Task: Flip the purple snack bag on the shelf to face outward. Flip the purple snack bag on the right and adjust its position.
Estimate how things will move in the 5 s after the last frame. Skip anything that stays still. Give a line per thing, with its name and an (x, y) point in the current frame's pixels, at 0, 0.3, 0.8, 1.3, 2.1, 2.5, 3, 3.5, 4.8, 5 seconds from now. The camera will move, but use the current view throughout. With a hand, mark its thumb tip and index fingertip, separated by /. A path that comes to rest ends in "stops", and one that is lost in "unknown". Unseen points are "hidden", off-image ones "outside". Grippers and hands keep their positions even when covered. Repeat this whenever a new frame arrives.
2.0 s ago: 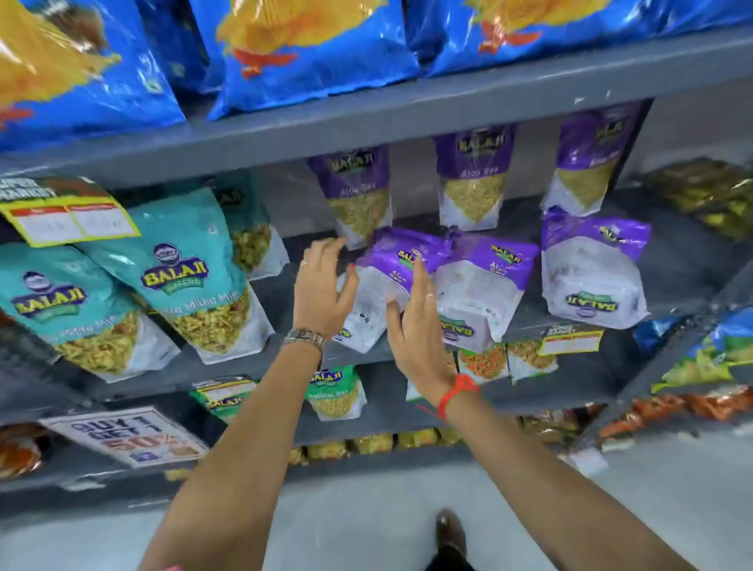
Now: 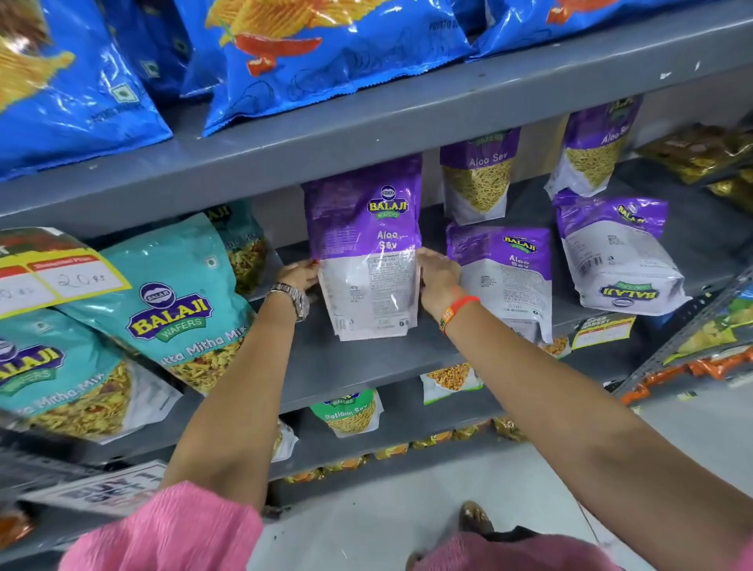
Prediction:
purple Balaji Aloo Sev snack bag: (367, 250) (362, 244) (370, 246) (348, 244) (342, 247) (342, 246) (351, 265) stops
purple Balaji Aloo Sev snack bag: (506, 280) (506, 280) (506, 280) (506, 280) (506, 280) (506, 280) (506, 280) (506, 280) (497, 210) (495, 203)
left hand: (321, 268)/(328, 261) (319, 275)/(316, 266) (325, 258)/(314, 251) (358, 277)/(347, 266) (290, 270)/(285, 264) (296, 261)/(313, 263) (302, 283)/(315, 280) (375, 323)/(371, 319) (440, 216)/(451, 221) (437, 216)/(443, 212)
right hand: (412, 273)/(418, 253) (417, 259)/(419, 254) (427, 260)/(413, 254) (377, 297)/(376, 290) (394, 233)/(393, 230) (392, 232)/(383, 236) (409, 260)/(394, 262) (502, 253)/(501, 231) (560, 200)/(550, 202) (559, 194)/(548, 199)

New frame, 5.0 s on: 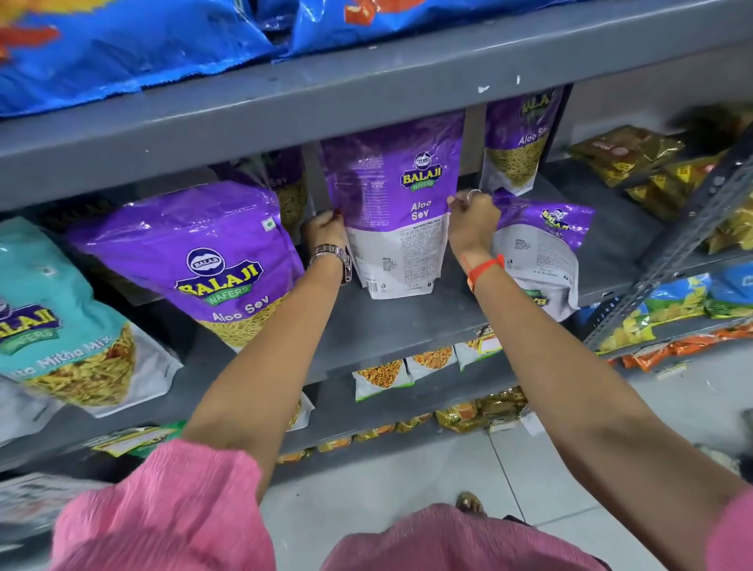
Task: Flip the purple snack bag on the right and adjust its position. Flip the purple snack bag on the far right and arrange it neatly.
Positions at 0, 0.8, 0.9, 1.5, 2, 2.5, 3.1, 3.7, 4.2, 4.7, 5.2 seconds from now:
purple Balaji Aloo Sev snack bag: (394, 206) (404, 211) (406, 222) (392, 228) (383, 217) (383, 217) (388, 242) (380, 238) stops
purple Balaji Aloo Sev snack bag: (539, 253) (539, 253) (539, 253) (539, 253) (539, 253) (539, 253) (539, 253) (539, 253) (523, 258) (519, 260) (531, 207)
left hand: (340, 217)/(348, 212) (412, 238)/(387, 226) (441, 254)/(407, 232) (358, 246)/(353, 252) (324, 233)/(318, 223) (335, 241)/(332, 240) (344, 262)/(318, 259) (475, 286)/(476, 268) (481, 234)/(487, 240) (486, 233)/(474, 235) (473, 208)/(474, 206)
right hand: (457, 198)/(450, 202) (454, 230)/(447, 219) (439, 251)/(438, 235) (448, 192)/(449, 180) (436, 201)/(430, 201) (434, 204)/(420, 211) (435, 224)/(416, 236) (566, 242)/(566, 229) (583, 250)/(588, 260) (591, 224)/(583, 238) (606, 172)/(603, 176)

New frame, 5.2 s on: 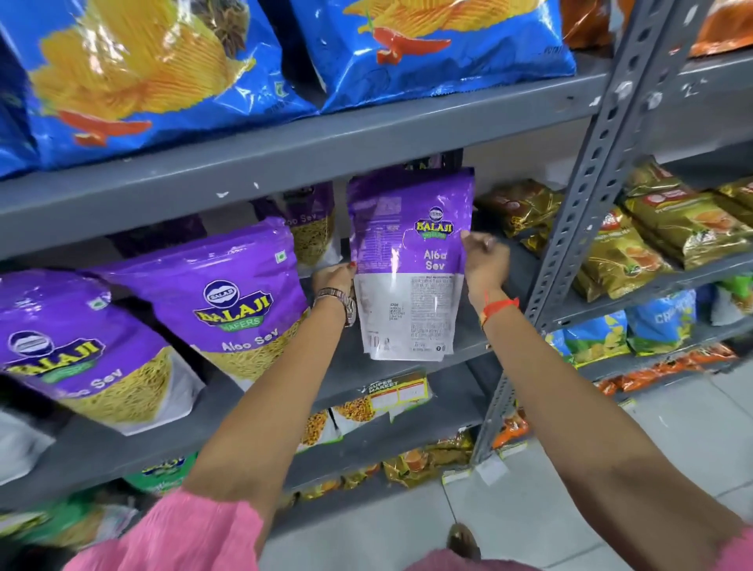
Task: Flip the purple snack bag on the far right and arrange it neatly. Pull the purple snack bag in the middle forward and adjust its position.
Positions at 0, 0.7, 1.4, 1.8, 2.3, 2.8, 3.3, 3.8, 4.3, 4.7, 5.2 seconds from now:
purple Balaji Aloo Sev snack bag: (226, 306) (226, 306) (226, 306) (226, 306) (226, 306) (226, 306) (226, 306) (226, 306) (226, 306) (235, 312) (267, 310)
purple Balaji Aloo Sev snack bag: (409, 265) (395, 247) (392, 264) (375, 257) (377, 254) (382, 269) (383, 272) (441, 251) (444, 257) stops
left hand: (356, 267)/(359, 265) (343, 267)/(338, 264) (401, 290)/(398, 286) (334, 283)/(329, 275) (327, 271)/(312, 271) (343, 294)/(338, 286) (369, 312)/(345, 314) (434, 278)/(408, 289) (335, 348)/(328, 341) (188, 338)/(196, 334) (224, 323)/(229, 326)
right hand: (461, 234)/(456, 238) (464, 229)/(452, 225) (414, 276)/(420, 254) (422, 232)/(423, 217) (429, 233)/(420, 235) (433, 257)/(416, 263) (431, 270)/(406, 274) (481, 258)/(462, 265) (422, 336)/(424, 331) (291, 307)/(308, 301) (318, 299)/(324, 305)

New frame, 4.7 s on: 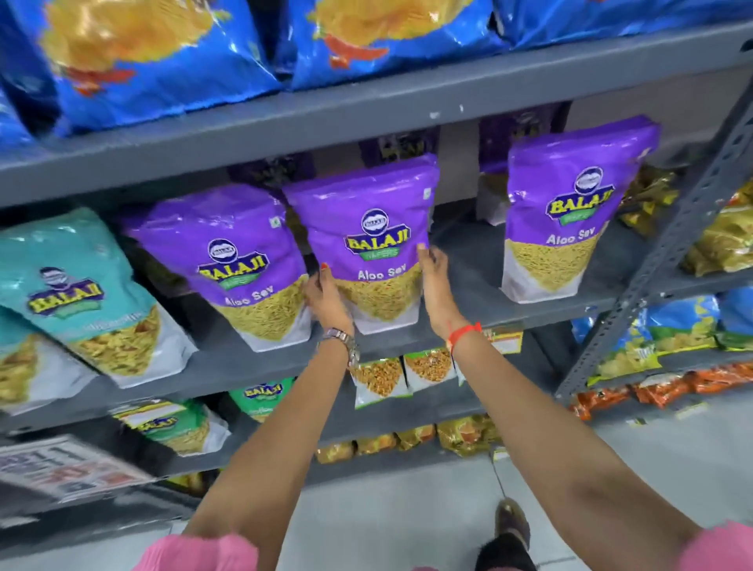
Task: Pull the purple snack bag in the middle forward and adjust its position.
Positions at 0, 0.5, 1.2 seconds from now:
purple Balaji Aloo Sev snack bag: (374, 245) (401, 246) (398, 244)
left hand: (329, 265)/(332, 264) (357, 257)/(358, 262) (225, 307)/(217, 314)
right hand: (417, 248)/(423, 248) (441, 243)/(439, 252) (301, 295)/(315, 277)

